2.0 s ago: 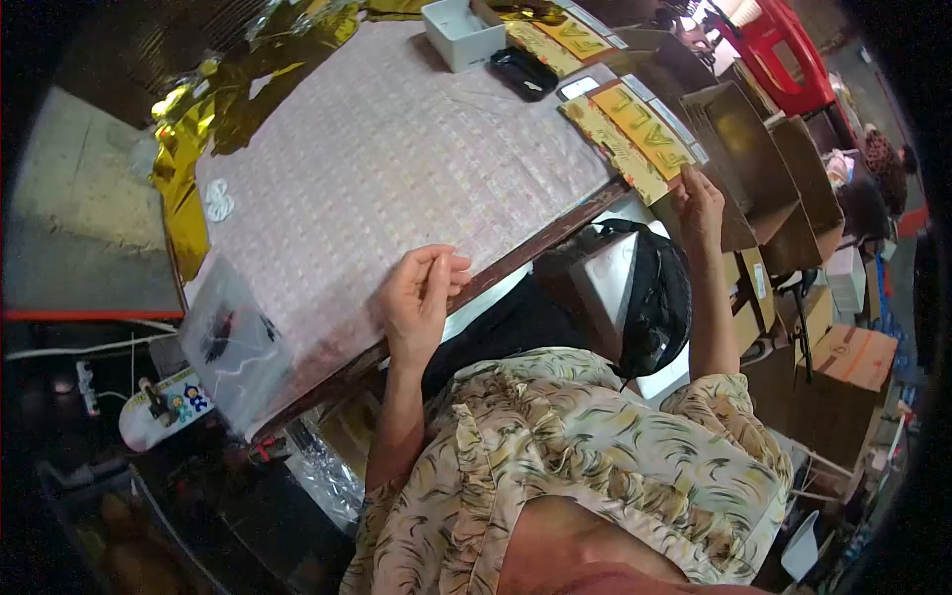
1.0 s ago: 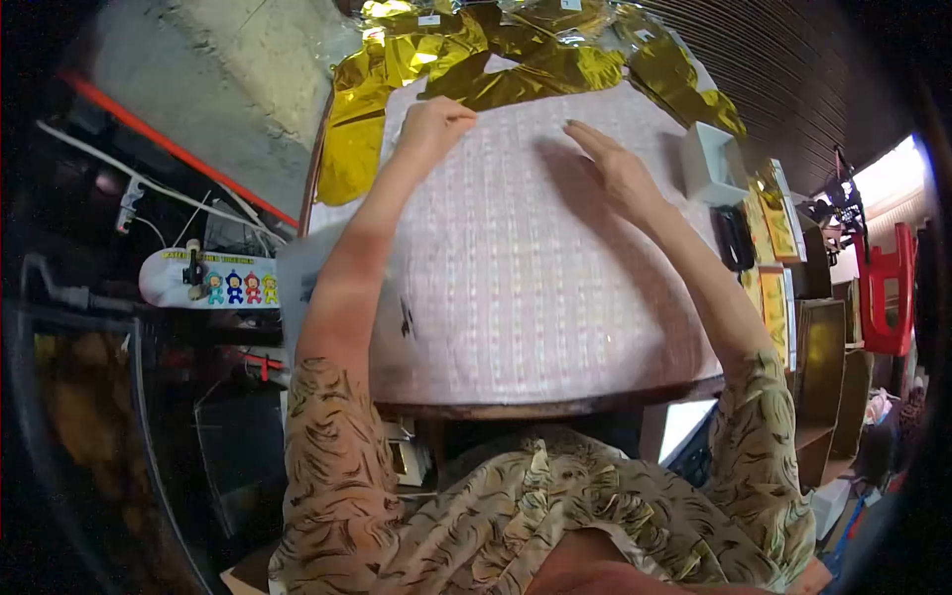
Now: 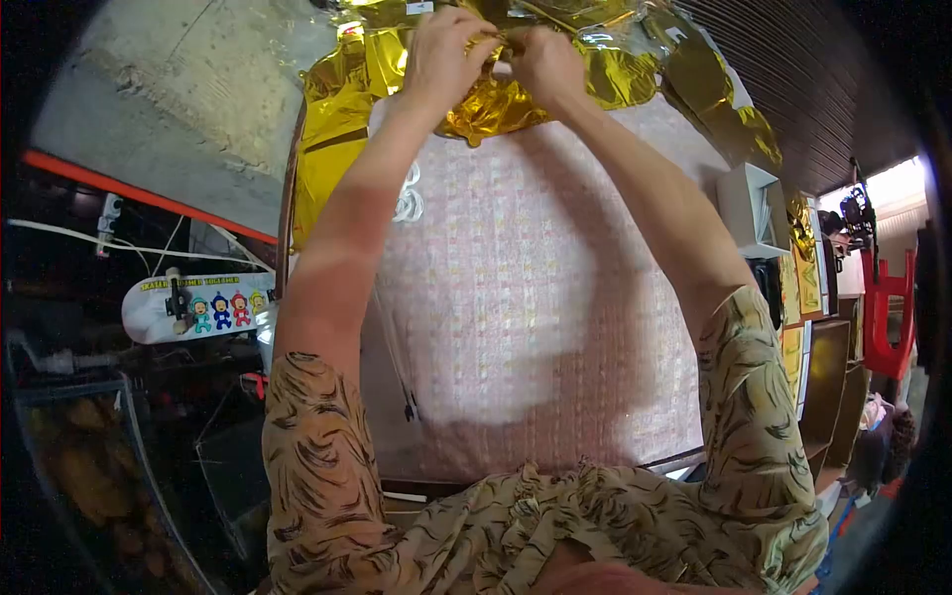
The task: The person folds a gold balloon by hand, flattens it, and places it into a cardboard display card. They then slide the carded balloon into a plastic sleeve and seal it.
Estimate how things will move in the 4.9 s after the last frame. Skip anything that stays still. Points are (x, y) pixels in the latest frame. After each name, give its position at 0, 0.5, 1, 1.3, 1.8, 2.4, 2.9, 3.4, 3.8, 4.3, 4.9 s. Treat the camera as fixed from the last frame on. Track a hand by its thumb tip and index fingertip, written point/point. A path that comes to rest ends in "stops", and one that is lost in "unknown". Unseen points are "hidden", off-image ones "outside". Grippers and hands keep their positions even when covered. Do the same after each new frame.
gold foil letter A balloon: (513, 89) (503, 61) (525, 72) (529, 76) (553, 51) (761, 46) (619, 231) (581, 314) (565, 290) (581, 307) (575, 323)
gold foil letter F balloon: (330, 141) (330, 141) (330, 141) (330, 141) (330, 141) (330, 141) (330, 141) (330, 141) (330, 141) (327, 176) (320, 172)
left hand: (501, 43)/(488, 32) (593, 88)/(572, 79) (492, 34)/(487, 15) (432, 34)/(398, 51) (527, 58)/(504, 25) (551, 63)/(523, 34) (468, 224)/(530, 242) (522, 323)/(503, 292) (494, 327)/(480, 301) (313, 236)/(308, 220) (310, 194)/(303, 187)
right hand: (503, 57)/(507, 35) outside (564, 3)/(562, 10) (581, 11)/(582, 19) outside unknown

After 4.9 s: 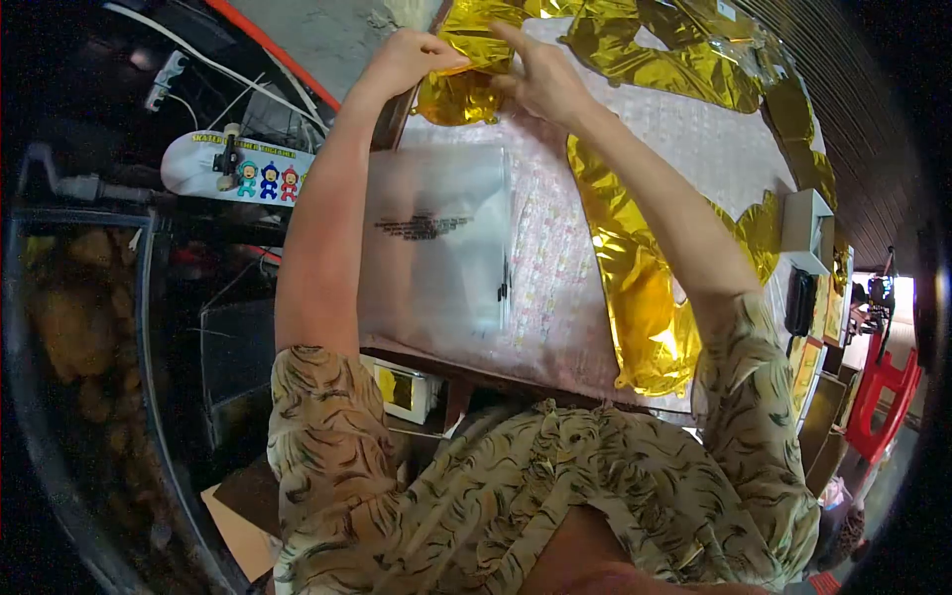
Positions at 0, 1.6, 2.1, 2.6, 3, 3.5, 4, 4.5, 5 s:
gold foil letter A balloon: (647, 268) (647, 268) (647, 268) (647, 268) (647, 268) (607, 263) (610, 284) stops
gold foil letter F balloon: (469, 52) (475, 45) (542, 73) (620, 117) (684, 166) (673, 220) (688, 199) (659, 220) (663, 233)
left hand: (462, 63)/(449, 59) outside unknown
right hand: (500, 71)/(495, 37) outside unknown

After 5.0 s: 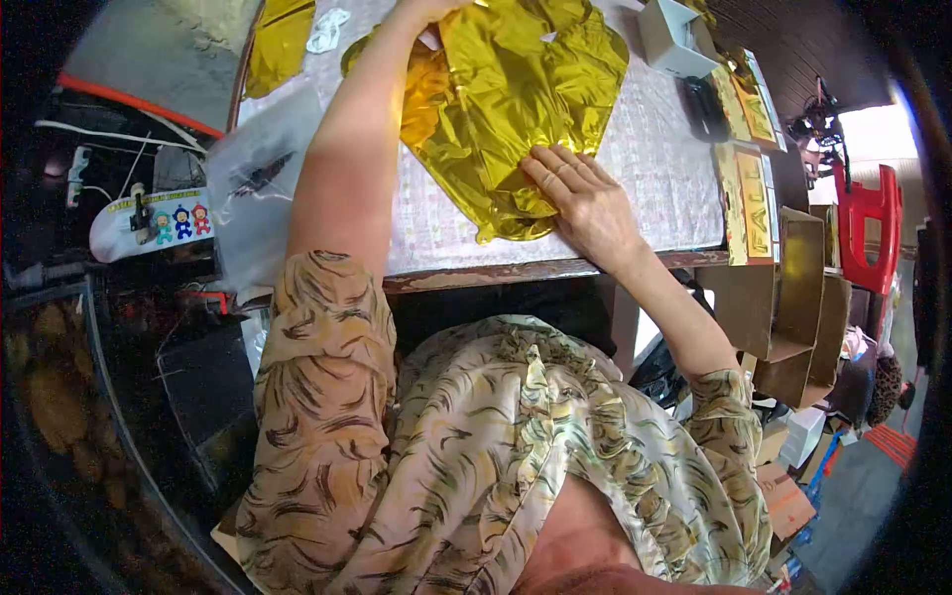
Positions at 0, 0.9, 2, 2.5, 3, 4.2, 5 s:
gold foil letter F balloon: (521, 104) (527, 129) (526, 127) (527, 102) (526, 98) (534, 96) (526, 109)
left hand: outside (448, 101)/(432, 68) (439, 102)/(414, 62) (462, 102)/(454, 77) (465, 99)/(460, 73) (506, 77)/(503, 53) (740, 55)/(739, 47)
right hand: (559, 203)/(534, 164) (550, 201)/(537, 171) (509, 192)/(492, 138) unknown

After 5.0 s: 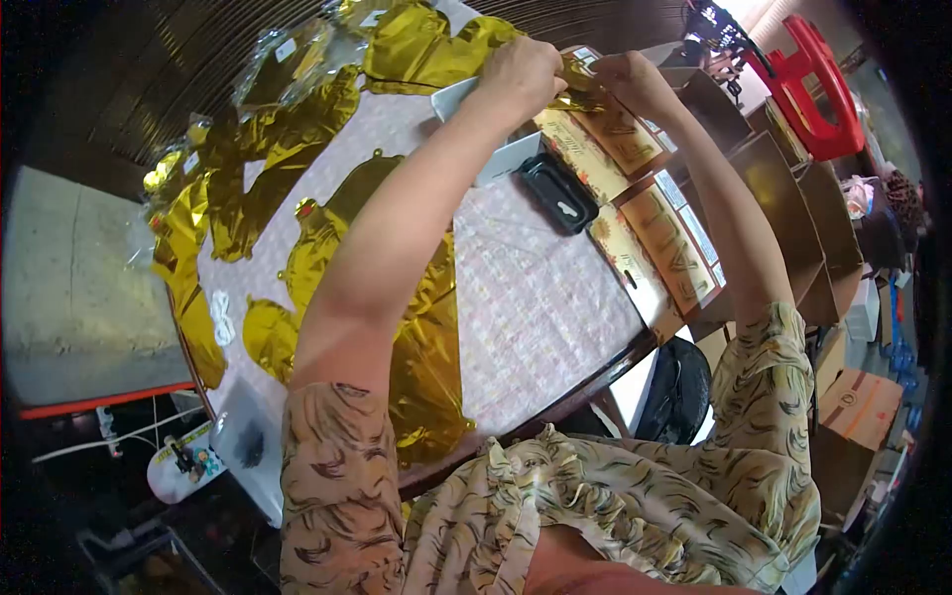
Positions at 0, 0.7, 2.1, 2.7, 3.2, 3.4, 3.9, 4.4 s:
gold foil letter L balloon: (454, 52) (474, 52) (475, 12) (378, 175) (304, 397) (279, 437) (323, 408) (331, 451)
left hand: (561, 82)/(555, 71) (562, 55)/(544, 51) (310, 27)/(335, 23) (180, 251)/(253, 194) (233, 216)/(233, 185) (228, 219)/(208, 164) (263, 245)/(243, 221) (301, 372)/(294, 361)
right hand: (600, 81)/(589, 70) (602, 56)/(596, 42) outside unknown

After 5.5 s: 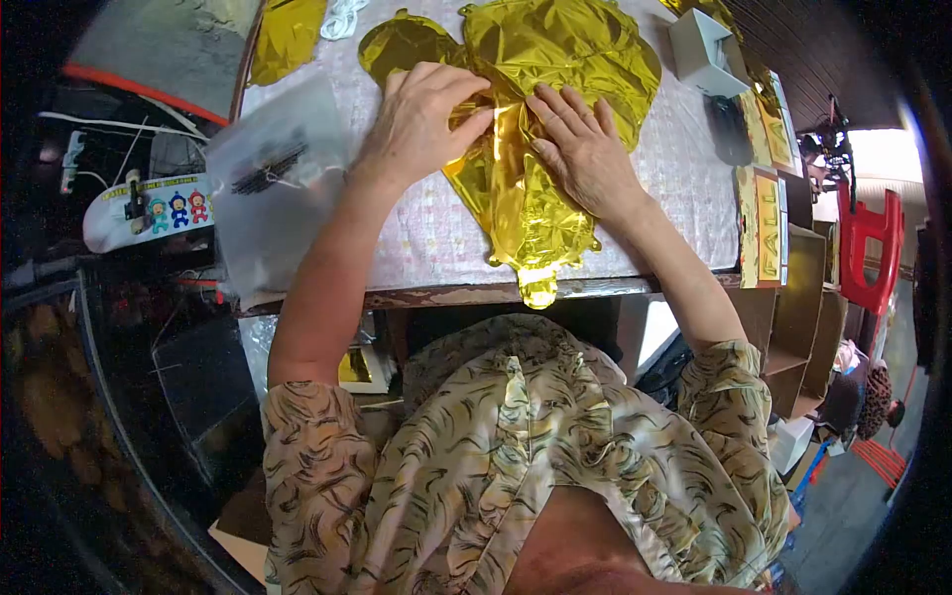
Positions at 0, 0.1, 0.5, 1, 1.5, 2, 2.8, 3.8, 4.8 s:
gold foil letter A balloon: (470, 164) (470, 164) (470, 164) (444, 117) (445, 126) (499, 122) (506, 131) (516, 134) (508, 124)
gold foil letter L balloon: (550, 119) (550, 119) (537, 125) (563, 121) (563, 121) (563, 121) (563, 121) (542, 158) (586, 122)
left hand: (483, 109)/(481, 84) (480, 102)/(474, 84) (483, 119)/(480, 100) (390, 93)/(370, 92) (426, 89)/(412, 83) (507, 70)/(521, 54) (490, 74)/(479, 49) (494, 79)/(483, 54) (529, 49)/(532, 36)
right hand: (539, 144)/(535, 97) (537, 144)/(535, 98) (536, 146)/(533, 100) (536, 146)/(532, 99) (536, 145)/(535, 99) (534, 146)/(536, 98) (538, 143)/(544, 96) (511, 274)/(473, 231) (512, 229)/(483, 176)

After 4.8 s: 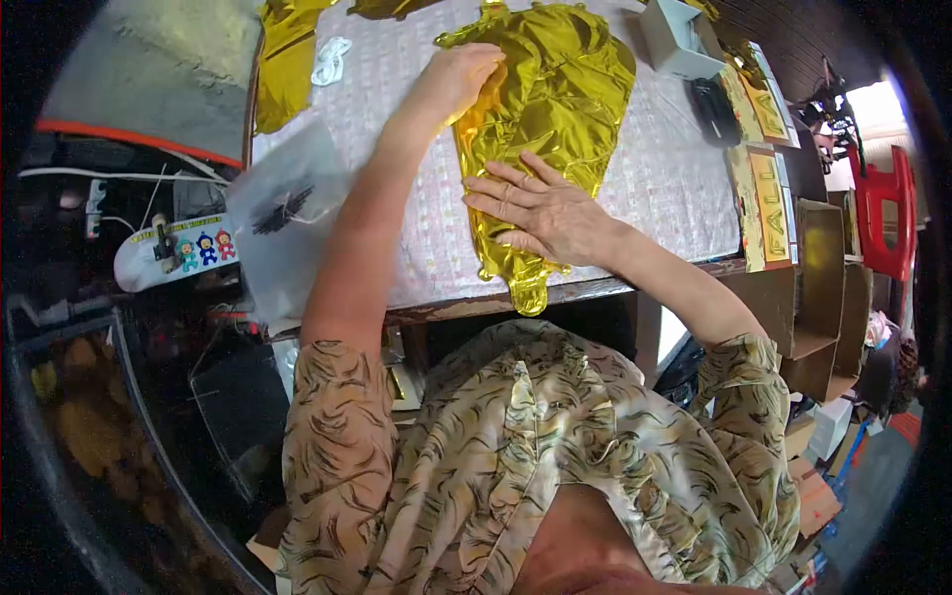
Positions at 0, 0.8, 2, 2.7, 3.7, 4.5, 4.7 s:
gold foil letter A balloon: (498, 141) (506, 164) (508, 162) (506, 160) (502, 149) (509, 155) (505, 172)
gold foil letter L balloon: (543, 134) (555, 136) (531, 151) (529, 154) (534, 150) (533, 160) (529, 179)
left hand: (498, 69)/(500, 55) (518, 76)/(521, 50) (515, 73)/(514, 55) (517, 76)/(512, 66) (517, 50)/(519, 37) (520, 51)/(520, 24) (521, 49)/(519, 24)
right hand: (502, 243)/(469, 196) (594, 37)/(617, 34) (562, 81)/(534, 49) (544, 85)/(531, 60) (542, 82)/(534, 62) (547, 86)/(533, 59) (511, 128)/(503, 105)

